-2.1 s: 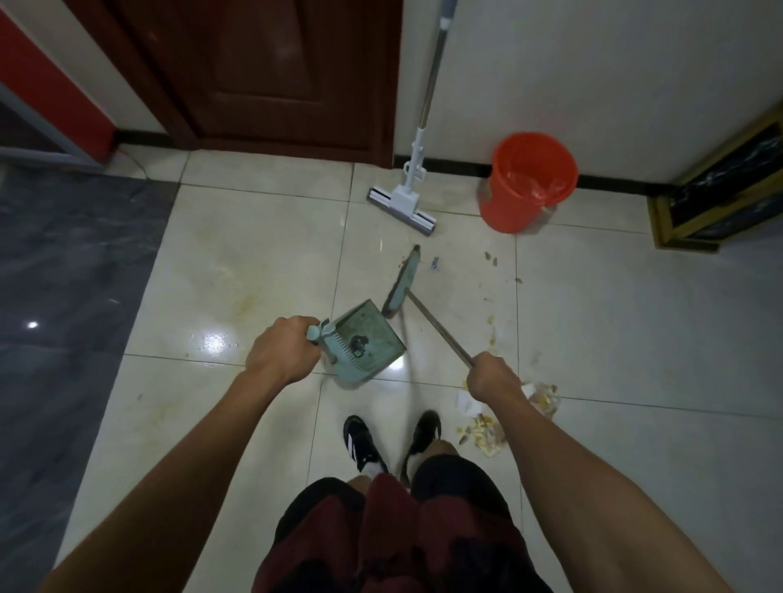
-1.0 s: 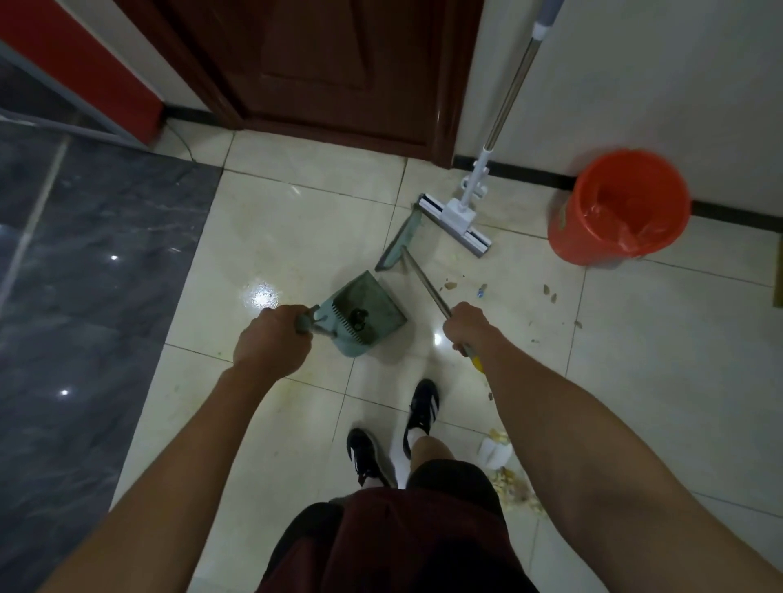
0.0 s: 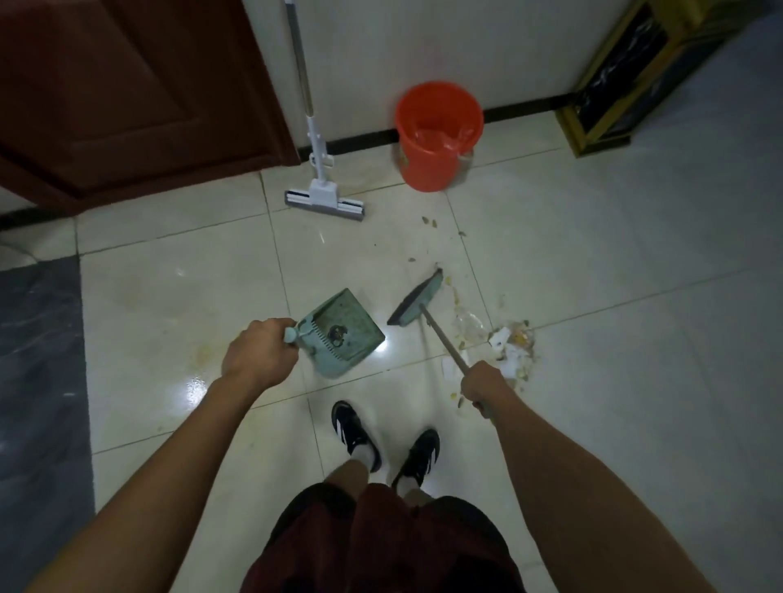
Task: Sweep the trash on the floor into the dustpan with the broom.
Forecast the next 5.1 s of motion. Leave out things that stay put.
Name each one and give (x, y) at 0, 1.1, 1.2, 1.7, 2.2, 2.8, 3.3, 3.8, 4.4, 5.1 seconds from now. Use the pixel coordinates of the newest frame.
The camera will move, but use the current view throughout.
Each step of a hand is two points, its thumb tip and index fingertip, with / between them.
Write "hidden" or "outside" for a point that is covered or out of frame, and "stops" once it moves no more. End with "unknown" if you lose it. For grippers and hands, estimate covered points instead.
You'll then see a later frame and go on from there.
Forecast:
green broom with metal handle: (423, 308) (391, 218) (374, 201) (363, 178) (415, 231) (515, 335) (511, 264) (453, 149) (452, 164) (517, 319)
green long-handled dustpan: (336, 334) (334, 257) (321, 242) (308, 213) (347, 241) (440, 325) (446, 278) (397, 173) (407, 171) (447, 275)
left hand: (289, 344)/(298, 341) (286, 263)/(294, 264) (273, 247)/(280, 250) (264, 218)/(272, 218) (302, 240)/(310, 241) (394, 305)/(402, 303) (396, 260)/(401, 263) (354, 165)/(362, 169) (362, 166)/(367, 165) (406, 257)/(415, 256)
right hand: (474, 387)/(473, 385) (437, 301)/(428, 305) (418, 282)/(411, 287) (395, 249)/(398, 249) (445, 303)/(450, 304) (534, 412)/(539, 408) (527, 359)/(526, 359) (463, 233)/(458, 239) (470, 248)/(472, 250) (513, 406)/(514, 411)

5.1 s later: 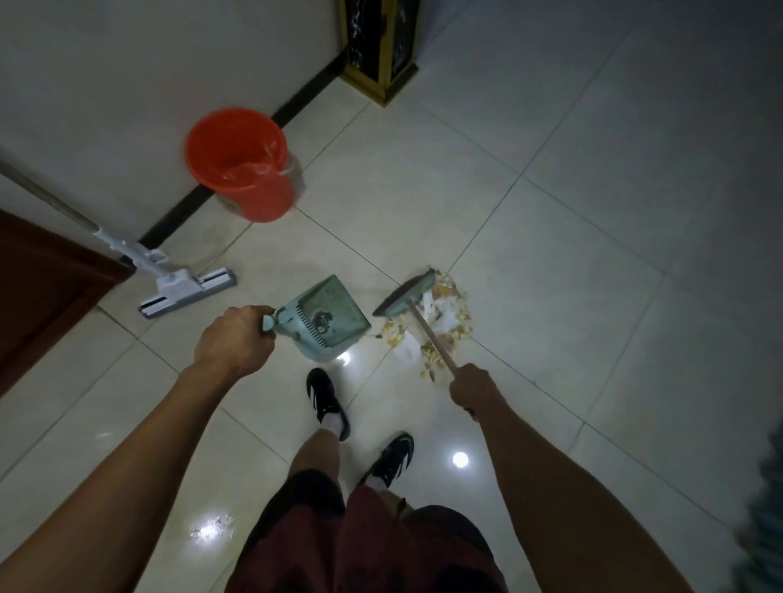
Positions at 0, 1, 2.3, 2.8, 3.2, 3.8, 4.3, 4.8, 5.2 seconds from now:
green broom with metal handle: (411, 304) (300, 298) (463, 398) (484, 360) (519, 269) (521, 302) (490, 368) (466, 421) (468, 436)
green long-handled dustpan: (321, 319) (241, 350) (425, 499) (471, 466) (487, 412) (481, 395) (474, 438) (469, 477) (480, 505)
pile of paper and food scraps: (431, 325) (431, 325) (431, 325) (431, 325) (431, 325) (431, 325) (415, 357) (392, 389) (395, 398)
left hand: (269, 333)/(278, 324) (180, 389)/(187, 381) (378, 565)/(382, 550) (437, 512)/(441, 491) (461, 458)/(459, 439) (459, 427)/(451, 407) (463, 473)/(455, 453) (460, 517)/(453, 493) (471, 550)/(462, 521)
right hand: (456, 382)/(460, 383) (384, 337)/(383, 332) (565, 416)/(554, 405) (587, 419)/(584, 420) (603, 332)/(594, 322) (594, 362)/(583, 351) (575, 427)/(560, 411) (583, 472)/(559, 454) (618, 485)/(584, 458)

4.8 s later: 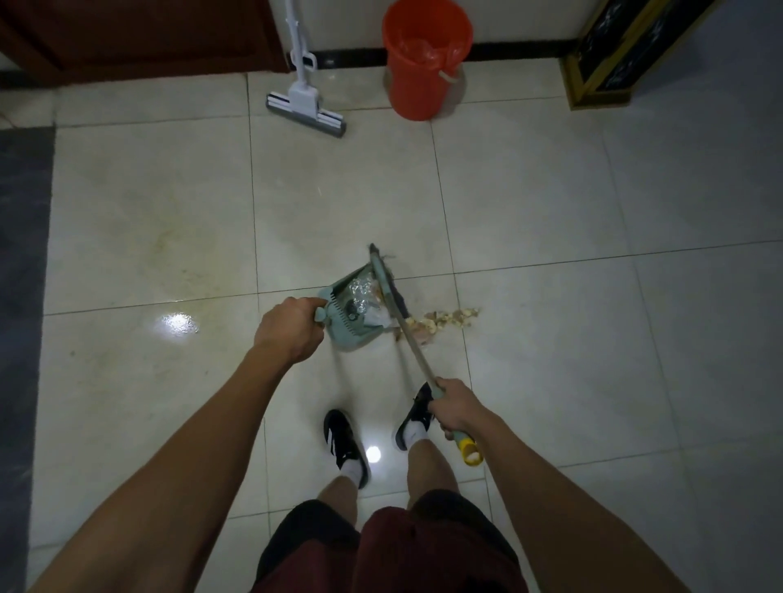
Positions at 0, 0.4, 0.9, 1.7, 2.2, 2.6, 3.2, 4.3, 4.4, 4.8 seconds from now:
green broom with metal handle: (389, 297) (379, 300) (474, 316) (481, 355) (388, 393) (366, 381) (394, 294) (339, 395) (328, 405) (313, 409)
green long-handled dustpan: (350, 312) (337, 331) (346, 361) (370, 398) (355, 422) (327, 429) (312, 403) (304, 433) (299, 440) (275, 461)
pile of paper and food scraps: (371, 303) (366, 308) (359, 336) (359, 360) (368, 358) (357, 353) (338, 360) (336, 364) (336, 364) (323, 358)
left hand: (316, 323)/(329, 311) (301, 344)/(316, 329) (298, 365)/(313, 356) (315, 407)/(330, 394) (318, 422)/(331, 414) (290, 441)/(298, 433) (258, 415)/(268, 413) (263, 445)/(273, 439) (261, 450)/(269, 447) (239, 476)/(246, 470)
right hand: (434, 409)/(431, 392) (450, 438)/(446, 406) (504, 444)/(505, 421) (506, 462)/(508, 440) (437, 512)/(434, 483) (448, 514)/(441, 477) (455, 396)/(453, 372) (410, 487)/(404, 458) (407, 501)/(396, 473) (417, 527)/(410, 486)

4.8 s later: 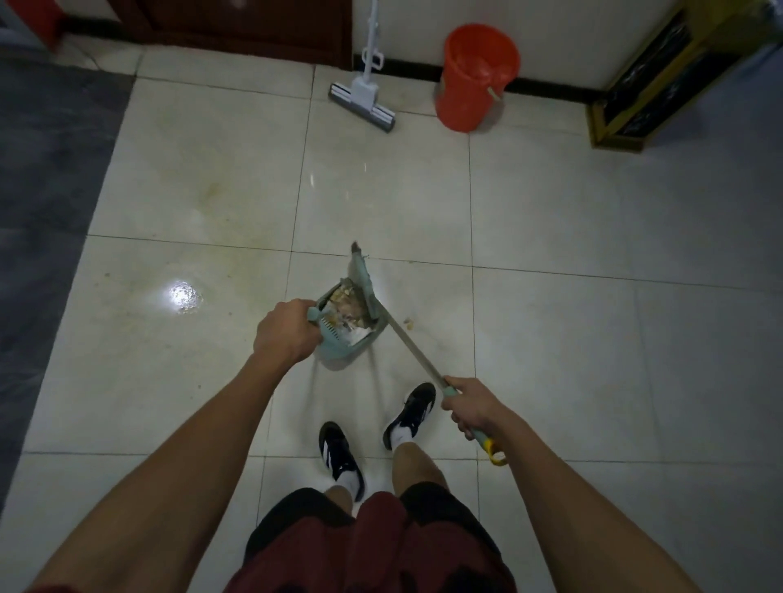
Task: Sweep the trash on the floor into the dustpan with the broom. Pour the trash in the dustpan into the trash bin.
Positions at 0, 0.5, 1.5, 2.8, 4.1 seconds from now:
green broom with metal handle: (373, 298) (453, 232) (623, 94) outside outside
green long-handled dustpan: (345, 322) (411, 274) (582, 70) outside outside
pile of paper and food scraps: (347, 313) (384, 275) (484, 143) (489, 13) (504, 35)
left hand: (314, 325)/(319, 324) (362, 269)/(369, 272) (533, 49)/(536, 52) outside outside
right hand: (453, 404)/(446, 379) (503, 345)/(498, 323) (636, 174)/(632, 170) (665, 34)/(663, 36) (689, 27)/(690, 25)

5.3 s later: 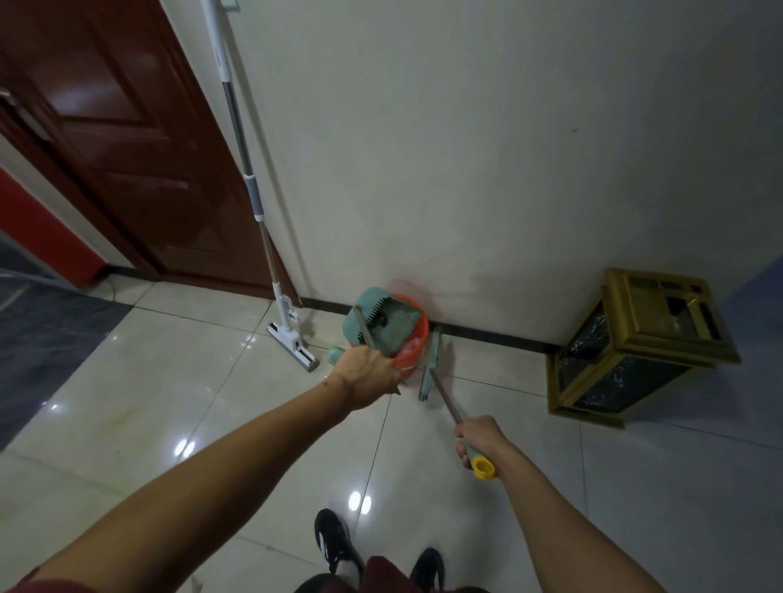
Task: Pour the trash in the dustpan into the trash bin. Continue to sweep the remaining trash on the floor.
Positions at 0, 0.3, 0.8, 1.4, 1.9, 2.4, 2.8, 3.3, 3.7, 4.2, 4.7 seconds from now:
green broom with metal handle: (432, 372) (410, 387) (351, 440) (218, 538) (89, 556) (66, 566) outside outside outside outside outside
green long-handled dustpan: (380, 323) (364, 318) (213, 408) outside outside outside outside outside outside outside outside
left hand: (387, 376)/(391, 365) (348, 359)/(357, 352) (186, 464)/(214, 440) outside outside outside outside outside outside outside outside
right hand: (460, 439)/(458, 440) (435, 446)/(434, 447) (362, 494)/(361, 491) outside/(228, 588) outside outside/(153, 588) outside outside outside outside outside

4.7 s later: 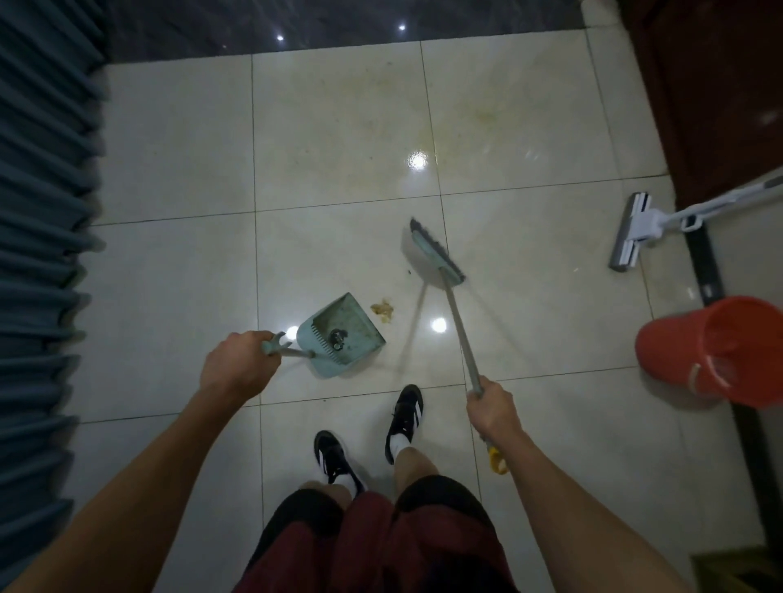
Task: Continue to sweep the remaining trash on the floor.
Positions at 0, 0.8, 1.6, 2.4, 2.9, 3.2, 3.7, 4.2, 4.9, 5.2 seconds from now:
green broom with metal handle: (443, 271) (329, 323) (357, 276) (392, 262) (307, 301) (289, 305) (344, 279) (361, 305) (253, 304) (280, 296)
green long-handled dustpan: (338, 336) (282, 350) (256, 350) (284, 327) (207, 330) (197, 331) (224, 329) (228, 322) (202, 328) (180, 328)
left hand: (273, 346)/(272, 357) (229, 356)/(231, 362) (207, 348)/(208, 356) (222, 332)/(219, 344) (148, 323)/(155, 326) (142, 318)/(153, 315) (180, 316)/(186, 313) (184, 307)/(187, 310) (163, 317)/(169, 317) (139, 322)/(148, 322)
right hand: (475, 391)/(476, 382) (364, 421)/(369, 413) (392, 390)/(398, 375) (409, 355)/(402, 349) (301, 412)/(305, 404) (285, 412)/(293, 405) (316, 449)/(334, 435) (348, 413)/(362, 405) (273, 445)/(283, 427) (294, 430)/(313, 413)

